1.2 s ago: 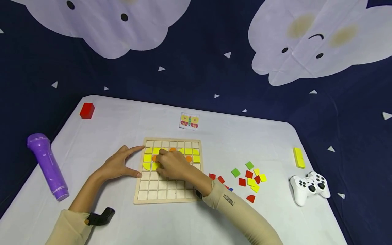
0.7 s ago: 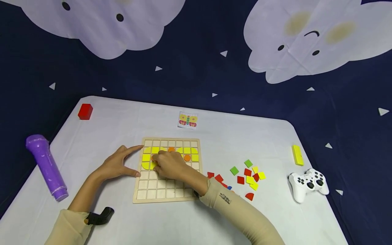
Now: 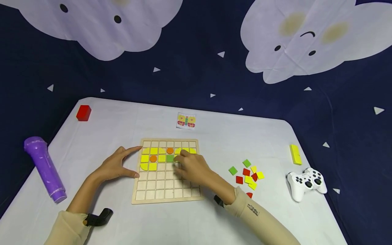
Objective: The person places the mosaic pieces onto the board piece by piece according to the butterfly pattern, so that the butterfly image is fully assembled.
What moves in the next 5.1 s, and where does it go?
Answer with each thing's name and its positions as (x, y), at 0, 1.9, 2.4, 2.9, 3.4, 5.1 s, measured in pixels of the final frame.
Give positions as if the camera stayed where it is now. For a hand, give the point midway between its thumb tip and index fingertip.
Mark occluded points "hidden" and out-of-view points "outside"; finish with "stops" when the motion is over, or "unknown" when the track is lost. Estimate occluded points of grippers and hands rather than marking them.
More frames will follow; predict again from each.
yellow square tile: (249, 180) (249, 179) (246, 179) (236, 173) (205, 168) (161, 167)
right hand: (175, 166) (250, 183) (250, 183) (238, 176) (208, 171) (163, 168)

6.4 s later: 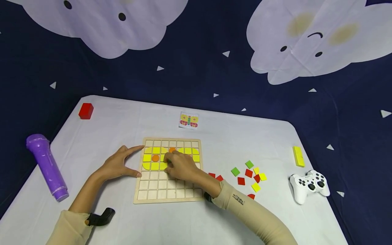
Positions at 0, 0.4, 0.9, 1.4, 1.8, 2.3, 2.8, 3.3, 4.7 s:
green square tile: (235, 171) (235, 171) (235, 171) (235, 171) (235, 171) (218, 166) (191, 166) (173, 166) (172, 166)
right hand: (165, 168) (170, 167) (211, 168) (236, 173) (237, 173) (221, 169) (194, 168) (176, 167) (233, 171)

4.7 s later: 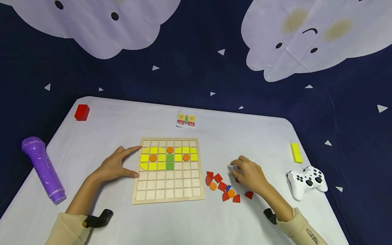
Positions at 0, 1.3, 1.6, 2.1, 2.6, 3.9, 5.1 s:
yellow square tile: hidden (252, 182) (239, 176) (207, 171) (186, 168) (179, 165) (179, 165)
right hand: (231, 169) (254, 184) (241, 179) (209, 174) (188, 170) (209, 166) (264, 178)

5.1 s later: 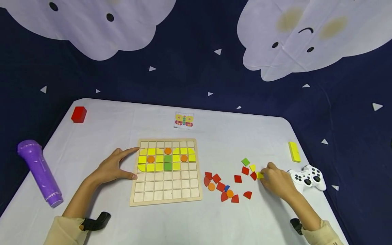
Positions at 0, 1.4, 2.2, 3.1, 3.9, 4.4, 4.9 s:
yellow square tile: (260, 175) (215, 170) (184, 166) stops
right hand: (263, 178) (219, 172) (189, 168) (199, 167) (250, 166) (256, 170) (254, 170)

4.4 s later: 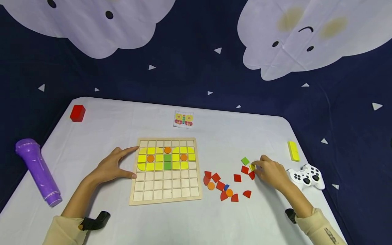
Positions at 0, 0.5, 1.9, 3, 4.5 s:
yellow quarter-circle tile: (252, 167) (253, 168) (220, 167) (191, 165) (192, 165)
right hand: (255, 169) (254, 169) (222, 168) (190, 166) (210, 174)

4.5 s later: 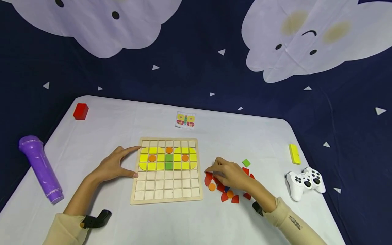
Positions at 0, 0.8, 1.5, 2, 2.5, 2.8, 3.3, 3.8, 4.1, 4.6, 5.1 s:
red quarter-circle tile: (209, 174) (209, 174) (208, 170) (186, 170) (159, 174) (145, 177) (141, 176) stops
right hand: (211, 175) (211, 175) (210, 172) (188, 172) (163, 174) (150, 177) (143, 177) (148, 177) (171, 175) (211, 173) (221, 179)

